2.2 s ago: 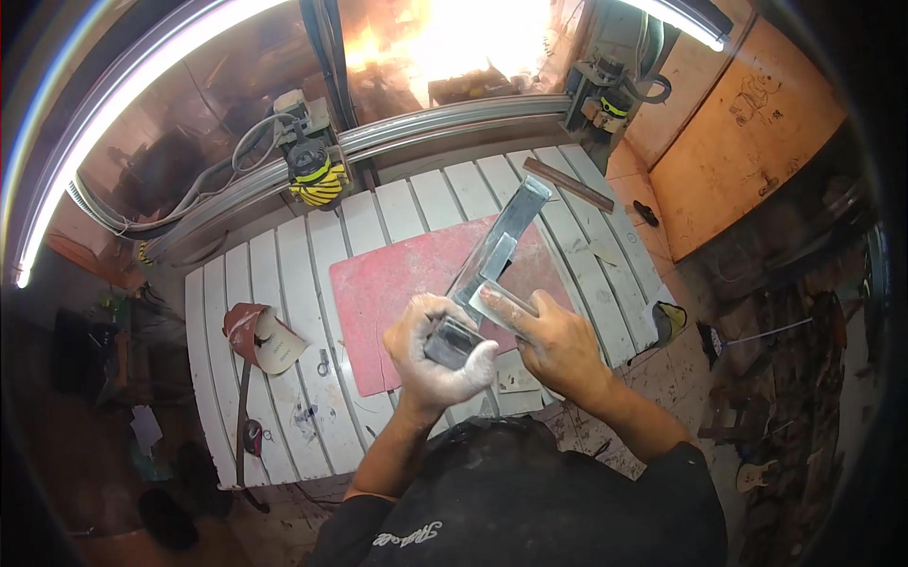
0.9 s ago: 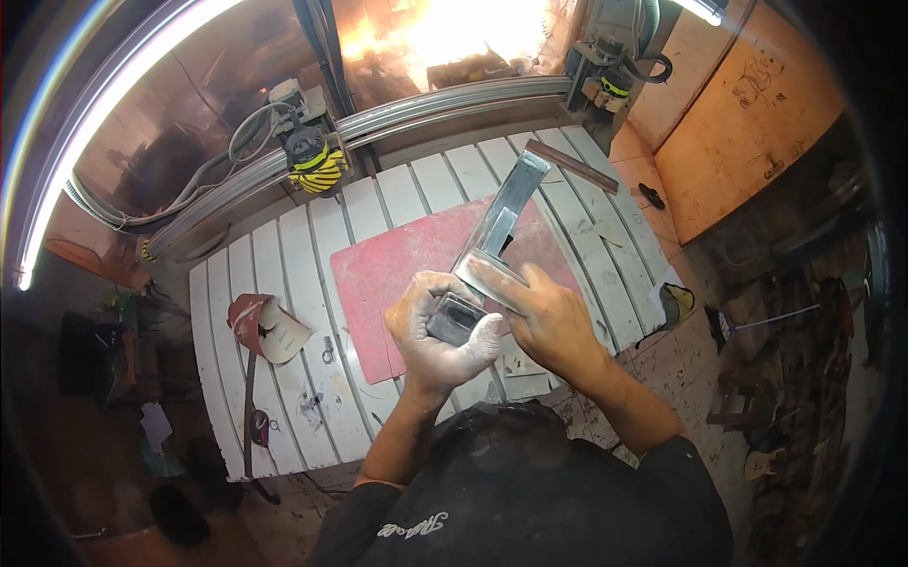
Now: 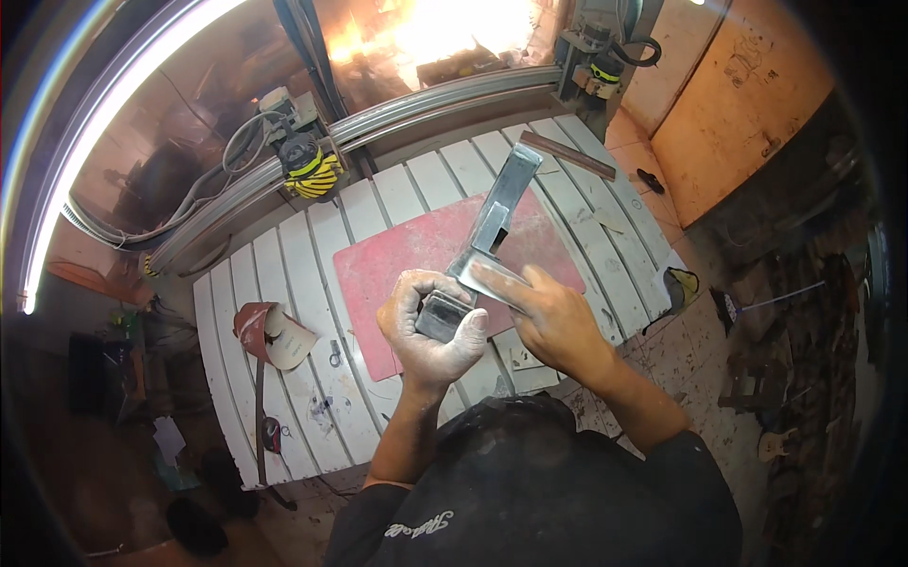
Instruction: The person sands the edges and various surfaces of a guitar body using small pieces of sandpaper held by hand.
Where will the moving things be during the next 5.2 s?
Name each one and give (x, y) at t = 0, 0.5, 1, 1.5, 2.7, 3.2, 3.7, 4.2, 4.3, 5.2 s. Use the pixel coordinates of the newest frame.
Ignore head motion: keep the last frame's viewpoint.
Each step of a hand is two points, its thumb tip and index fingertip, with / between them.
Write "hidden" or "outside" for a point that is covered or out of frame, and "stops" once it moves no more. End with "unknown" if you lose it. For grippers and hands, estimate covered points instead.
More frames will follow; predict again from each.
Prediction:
dark gray guitar body: (485, 237) (483, 230) (457, 236) (469, 246) (506, 275) (518, 276) (514, 275) (506, 275) (513, 275) (441, 245)
small folded sandpaper piece: (488, 276) (466, 262) (511, 269) (440, 301) (489, 338) (493, 346) (480, 365) (480, 373) (490, 342) (587, 306)
left hand: (487, 310)/(453, 294) (471, 301)/(443, 285) (443, 303)/(406, 279) (439, 328)/(406, 311) (522, 387)/(470, 378) (514, 392)/(468, 382) (508, 386)/(460, 374) (512, 391)/(466, 378) (516, 393)/(467, 379) (403, 286)/(349, 279)
right hand: (518, 304)/(476, 269) (507, 292)/(465, 258) (535, 312)/(499, 266) (480, 330)/(439, 286) (527, 374)/(477, 333) (523, 378)/(476, 335) (516, 378)/(470, 336) (518, 392)/(466, 347) (516, 388)/(464, 343) (591, 318)/(577, 299)

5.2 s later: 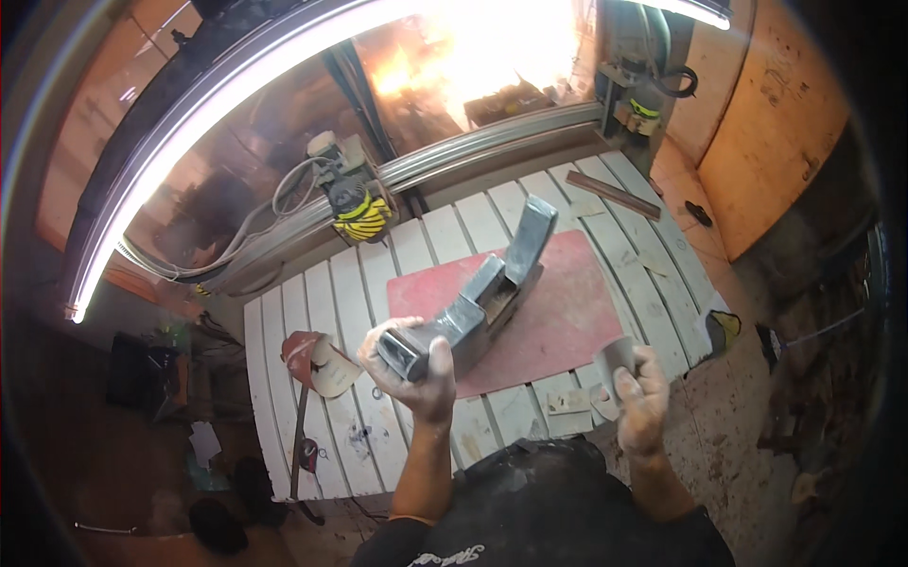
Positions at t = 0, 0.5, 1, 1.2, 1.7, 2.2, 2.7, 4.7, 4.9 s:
dark gray guitar body: (478, 302) (473, 292) (464, 289) (466, 294) (490, 321) (513, 306) (509, 325) (535, 337) (536, 335)
small folded sandpaper piece: (616, 361) (611, 379) (592, 366) (591, 369) (527, 335) (563, 308) (572, 318) (566, 349) (569, 346)
left hand: (441, 339)/(392, 329) (439, 310)/(369, 315) (416, 293)/(370, 280) (422, 303)/(397, 274) (477, 376)/(439, 337) (501, 356)/(477, 327) (518, 383)/(491, 349) (578, 419)/(546, 382) (578, 419)/(548, 384)
right hand: (618, 374)/(607, 354) (616, 385)/(604, 371) (597, 363)/(593, 353) (595, 364)/(585, 352) (543, 356)/(520, 329) (566, 324)/(563, 296) (575, 313)/(569, 309) (565, 351)/(576, 344) (563, 347)/(576, 342)

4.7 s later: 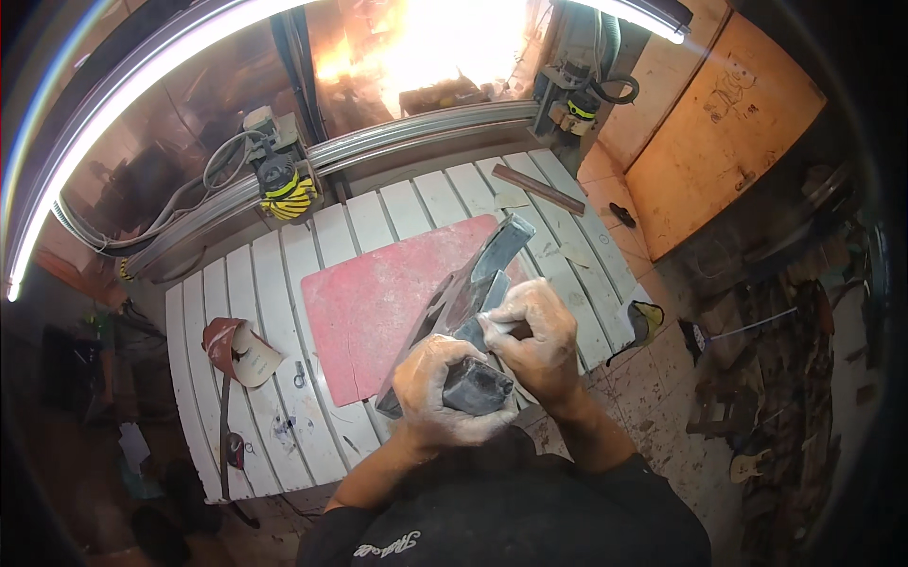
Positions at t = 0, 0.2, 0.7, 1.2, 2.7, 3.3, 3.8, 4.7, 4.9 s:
dark gray guitar body: (463, 312) (464, 310) (457, 315) (458, 314) (406, 299) (403, 295) (417, 279) (415, 301) (409, 295)
small folded sandpaper piece: (494, 325) (497, 322) (498, 328) (507, 334) hidden (417, 290) (403, 301) (493, 307) (511, 328)
left hand: (510, 395)/(476, 356) (510, 394)/(477, 358) (507, 402)/(475, 365) (507, 398)/(478, 362) (322, 270)/(316, 231) (360, 309)/(337, 273) (368, 322)/(338, 282) (378, 347)/(350, 291) (389, 357)/(366, 298)
right hand: (493, 328)/(503, 319) (490, 323)/(503, 318) (485, 326)/(499, 321) (491, 329)/(504, 324) outside (402, 293)/(414, 289) (393, 303)/(402, 308) (497, 294)/(495, 285) (506, 308)/(509, 302)

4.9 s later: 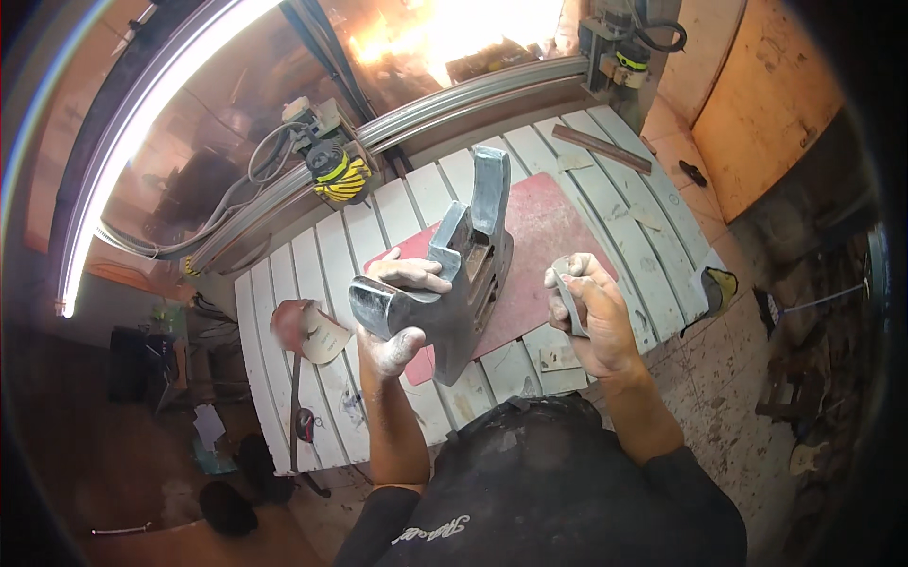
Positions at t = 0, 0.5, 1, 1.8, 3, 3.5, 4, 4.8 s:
dark gray guitar body: (457, 269) (448, 277) (460, 302) (514, 249) (541, 217) (542, 231) (538, 235) (535, 236)
small folded sandpaper piece: (569, 299) (618, 280) (548, 295) hidden (612, 179) (567, 210) (564, 210) (560, 213)
left hand: (436, 334)/(414, 275) (388, 283)/(347, 259) (410, 253)/(348, 247) (468, 323)/(457, 260) (554, 221)/(520, 186) (558, 236)/(533, 213) (553, 237)/(533, 222) (551, 239)/(526, 230)
right hand: (564, 278)/(567, 271) (608, 276)/(610, 262) (541, 306)/(541, 279) (479, 153)/(498, 116) (627, 227)/(611, 162) (593, 251)/(570, 210) (594, 240)/(567, 208) (594, 254)/(570, 224)

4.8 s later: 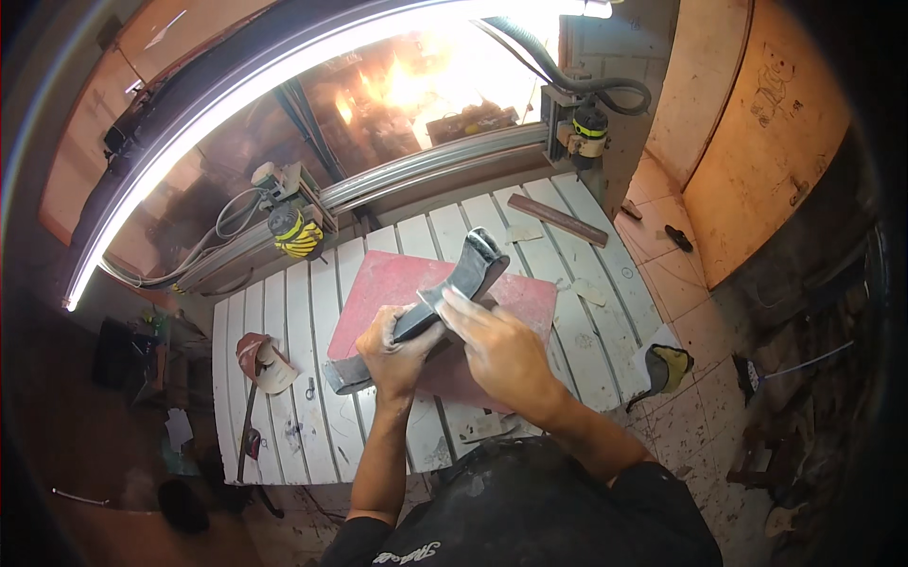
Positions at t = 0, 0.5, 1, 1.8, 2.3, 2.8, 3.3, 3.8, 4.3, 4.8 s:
dark gray guitar body: (424, 316) (424, 322) (426, 322) (431, 323) (438, 317) (439, 319) (434, 319) (435, 318) (443, 322) (443, 322)
small folded sandpaper piece: (440, 299) (443, 314) (438, 307) (444, 305) (457, 298) (459, 302) (460, 306) (460, 308) (467, 303) (462, 300)
left hand: (442, 320)/(415, 310) (444, 326)/(418, 316) (443, 328)/(418, 317) (448, 324)/(423, 317) (453, 317)/(431, 312) (457, 321)/(433, 314) stops
right hand: (472, 339)/(447, 310) (467, 349)/(452, 305) (463, 341)/(446, 296) (466, 342)/(451, 294) (484, 326)/(473, 287) (480, 328)/(472, 288) (487, 341)/(475, 294) stops

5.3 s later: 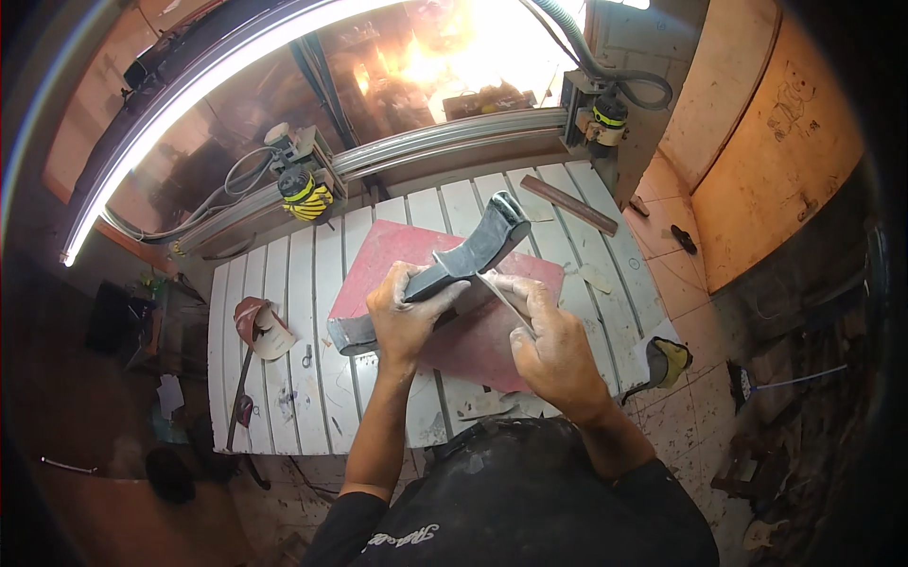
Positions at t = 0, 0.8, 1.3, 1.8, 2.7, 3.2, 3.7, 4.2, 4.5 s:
dark gray guitar body: (440, 282) (447, 278) (458, 268) (467, 261) (490, 254) (495, 250) (488, 251) (495, 250) (497, 250)
small folded sandpaper piece: (504, 299) (478, 258) (555, 214) (560, 198) (547, 213) (546, 214) (554, 191) (542, 216) (552, 216)
left hand: (459, 284)/(429, 275) (472, 280)/(442, 270) (530, 237)/(503, 220) (539, 229)/(515, 210) (522, 244)/(493, 229) (528, 244)/(500, 229) (524, 240)/(495, 227) (530, 241)/(501, 227) (531, 244)/(503, 229)
right hand: (518, 330)/(498, 282) (515, 295)/(485, 243) (572, 236)/(545, 200) (579, 216)/(553, 185) (561, 234)/(542, 201) (558, 244)/(542, 205) (566, 234)/(545, 194) (560, 243)/(540, 204) (566, 250)/(541, 214)

